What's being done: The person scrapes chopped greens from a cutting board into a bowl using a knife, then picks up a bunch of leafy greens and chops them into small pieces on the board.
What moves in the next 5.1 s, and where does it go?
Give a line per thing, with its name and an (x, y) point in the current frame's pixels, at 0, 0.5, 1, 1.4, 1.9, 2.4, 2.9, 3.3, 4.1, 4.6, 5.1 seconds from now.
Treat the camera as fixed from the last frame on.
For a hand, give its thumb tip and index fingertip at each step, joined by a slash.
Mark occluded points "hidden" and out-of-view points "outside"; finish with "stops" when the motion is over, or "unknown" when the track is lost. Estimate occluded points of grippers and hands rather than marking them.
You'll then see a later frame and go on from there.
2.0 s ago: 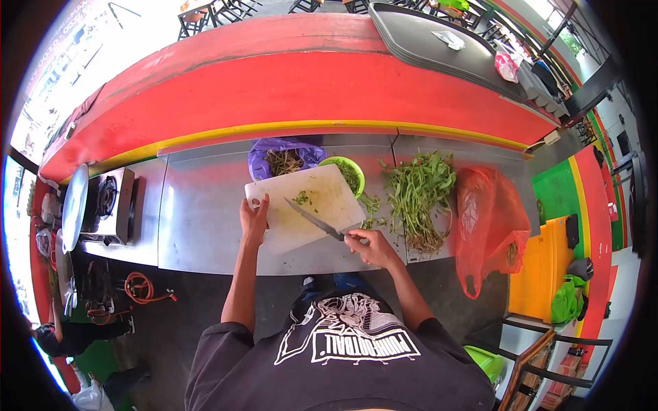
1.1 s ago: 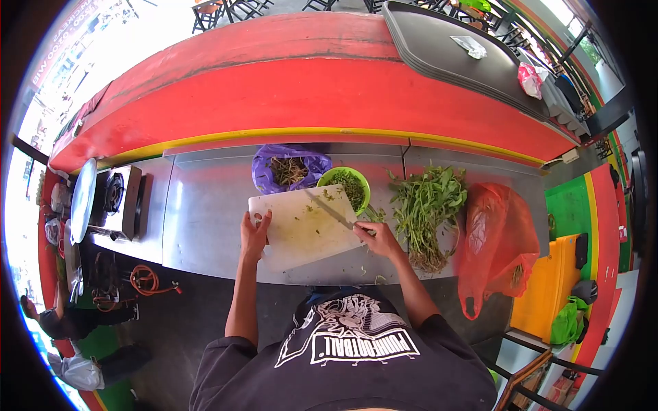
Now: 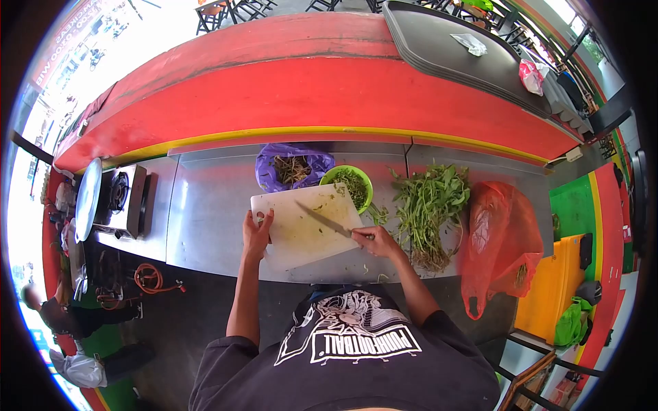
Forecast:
white plastic cutting board: (306, 224) (306, 224) (306, 225) (305, 228) (302, 230) (290, 236) (299, 244) (312, 261) (315, 250) stops
kitchen knife: (334, 226) (335, 233) (357, 213) (341, 218) (356, 201) (359, 207) (367, 209) (361, 227) (352, 234) (357, 231) (356, 223)
left hand: (272, 208)/(263, 214) (270, 208)/(263, 213) (268, 210)/(262, 215) (267, 213)/(261, 218) (263, 215)/(257, 220) (248, 224)/(243, 228) (258, 230)/(252, 234) (277, 242)/(272, 244) (332, 248)/(352, 233) (328, 211)/(346, 185) (338, 228)/(361, 220)
right hand: (353, 233)/(351, 231) (357, 240)/(355, 238) (368, 219)/(368, 212) (358, 225)/(356, 221) (367, 213)/(368, 209) (366, 220)/(370, 216) (371, 221)/(373, 221) (366, 236)/(361, 238) (358, 243)/(353, 245) (365, 240)/(359, 243) (363, 240)/(366, 229)

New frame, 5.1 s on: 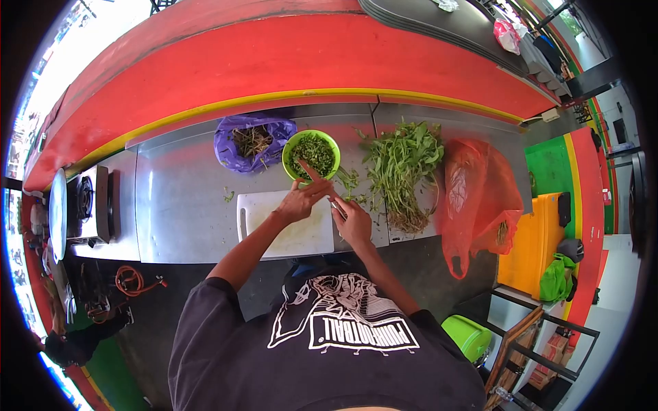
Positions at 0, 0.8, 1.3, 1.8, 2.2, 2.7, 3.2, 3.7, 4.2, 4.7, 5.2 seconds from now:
kitchen knife: (325, 190) (331, 189) (336, 192) (340, 208) (390, 197) (396, 195) (399, 187) (408, 190) (409, 193) (422, 194) (417, 196)
single leafy green stalk: hidden hidden hidden hidden hidden hidden hidden (388, 188) (393, 173) (403, 150) (364, 153)
left hand: (307, 198)/(330, 186) (306, 191)/(326, 179) (301, 186)/(301, 176) (300, 216)/(296, 218) (312, 226)/(311, 224) (372, 209)/(379, 198) (385, 206)/(385, 196) (385, 199)/(378, 192) (392, 179)/(382, 171) (407, 161)/(399, 147) (373, 159)/(357, 141)
right hand: (335, 207)/(337, 195) (339, 207)/(343, 196) (338, 217)/(347, 206) (334, 223)/(339, 218) (384, 212)/(393, 211) (390, 211)/(393, 217) (391, 205)/(400, 207) (398, 207)/(405, 211) (399, 214)/(403, 215) (408, 209)/(412, 213) (403, 212)/(406, 214)

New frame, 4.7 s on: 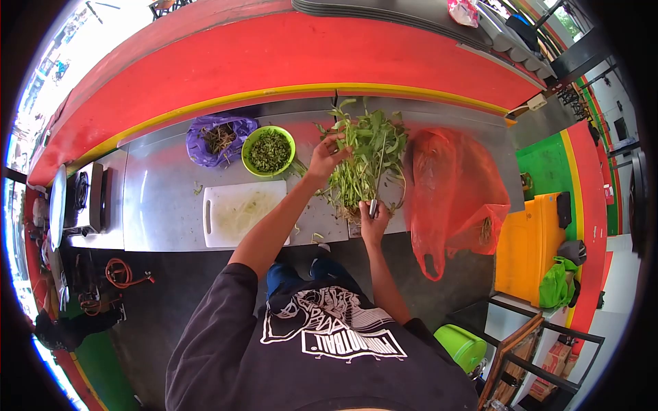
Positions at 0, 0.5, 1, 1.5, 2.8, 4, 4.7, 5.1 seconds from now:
kitchen knife: (376, 183) (368, 184) (372, 179) (388, 168) (284, 225) (300, 203) (297, 216) (263, 230)
single leafy green stalk: (339, 132) (291, 135) (283, 157) (289, 170) (228, 231) (223, 218) (223, 218) (219, 227)
left hand: (350, 146)/(345, 133) (307, 142)/(294, 127) (286, 155)/(276, 140) (293, 172)/(287, 160) (241, 215)/(241, 212) (299, 193)/(302, 182) (271, 203)/(270, 194) (243, 209)/(243, 201)
right hand: (361, 199)/(367, 203) (354, 201)/(357, 203) (356, 197)/(358, 199) (370, 191)/(371, 193) (286, 240)/(291, 242) (294, 226)/(294, 231) (297, 235)/(300, 234) (269, 246)/(273, 236)

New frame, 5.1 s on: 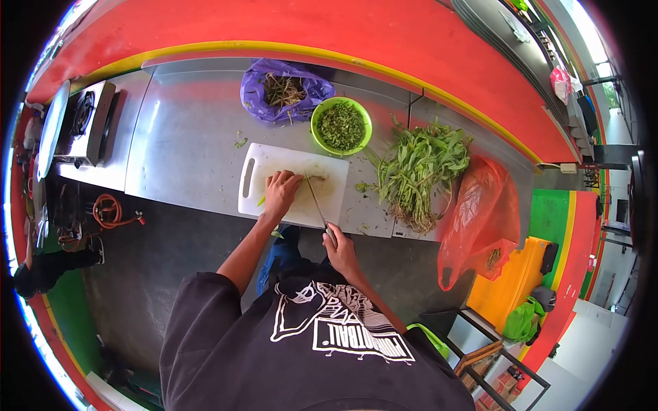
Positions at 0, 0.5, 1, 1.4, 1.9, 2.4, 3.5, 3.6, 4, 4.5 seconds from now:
kitchen knife: (321, 213) (321, 212) (318, 213) (317, 213) (315, 211) (312, 202) (323, 202) (327, 203) (332, 207) (336, 210)
brown root end of stalk: (318, 178) (314, 176) (314, 176) (314, 176) (314, 176) (314, 176) (319, 175) (318, 174) (316, 171) (288, 122)
left hand: (298, 181)/(300, 173) (296, 180)/(304, 173) (289, 180)/(301, 174) (289, 182)/(299, 175) (288, 183)/(300, 174) (288, 183)/(300, 174) (289, 173)/(298, 166) (289, 170)/(297, 163) (311, 173)/(313, 165) (294, 124)/(295, 121)
right hand: (325, 232)/(328, 221) (324, 231)/(328, 221) (320, 233)/(325, 223) (320, 233)/(323, 223) (319, 231)/(323, 220) (315, 215)/(317, 204) (325, 219)/(328, 210) (329, 224)/(332, 214) (333, 230)/(337, 219) (335, 231)/(340, 221)

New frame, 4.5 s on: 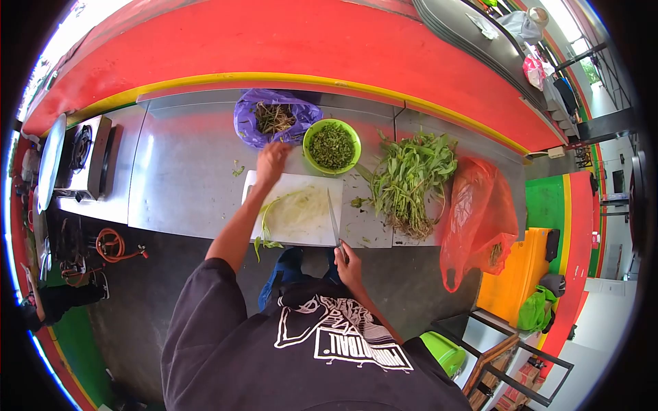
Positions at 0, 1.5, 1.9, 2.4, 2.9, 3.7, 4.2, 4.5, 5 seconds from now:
kitchen knife: (335, 226) (323, 229) (322, 228) (314, 229) (314, 228) (312, 229) (317, 230) (313, 234) (311, 237)
single leafy green stalk: (265, 212) (279, 188) (286, 186) (289, 182) (293, 181) (288, 181) (297, 183) stops
left hand: (287, 149)/(288, 146) (296, 214)/(290, 212) stops
right hand: (336, 247)/(340, 237) (326, 248)/(330, 237) (327, 247)/(329, 236) (321, 248)/(321, 235) (321, 245)/(319, 236) (319, 246)/(320, 233) (324, 248)/(320, 243) (323, 251)/(318, 246) (323, 252)/(317, 251)

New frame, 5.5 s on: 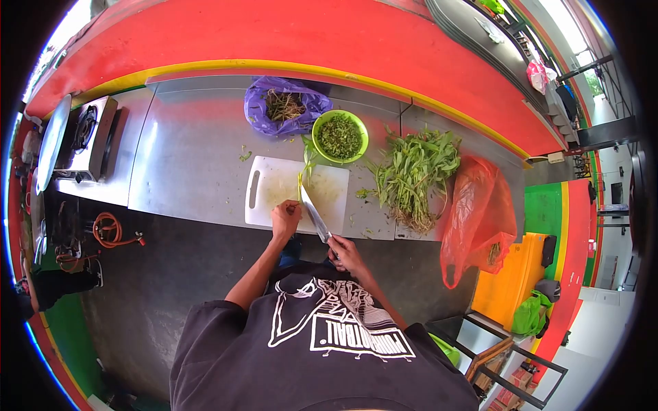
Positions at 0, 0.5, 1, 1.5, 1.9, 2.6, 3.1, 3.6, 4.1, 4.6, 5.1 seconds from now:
left hand: (298, 204)/(298, 202) (298, 203)/(298, 202) (299, 203)/(298, 202) (298, 203)/(297, 202) (296, 204)/(294, 201) (291, 217)/(294, 207) (291, 218)/(294, 208) (301, 210)/(295, 203) (299, 200)/(298, 195) stops

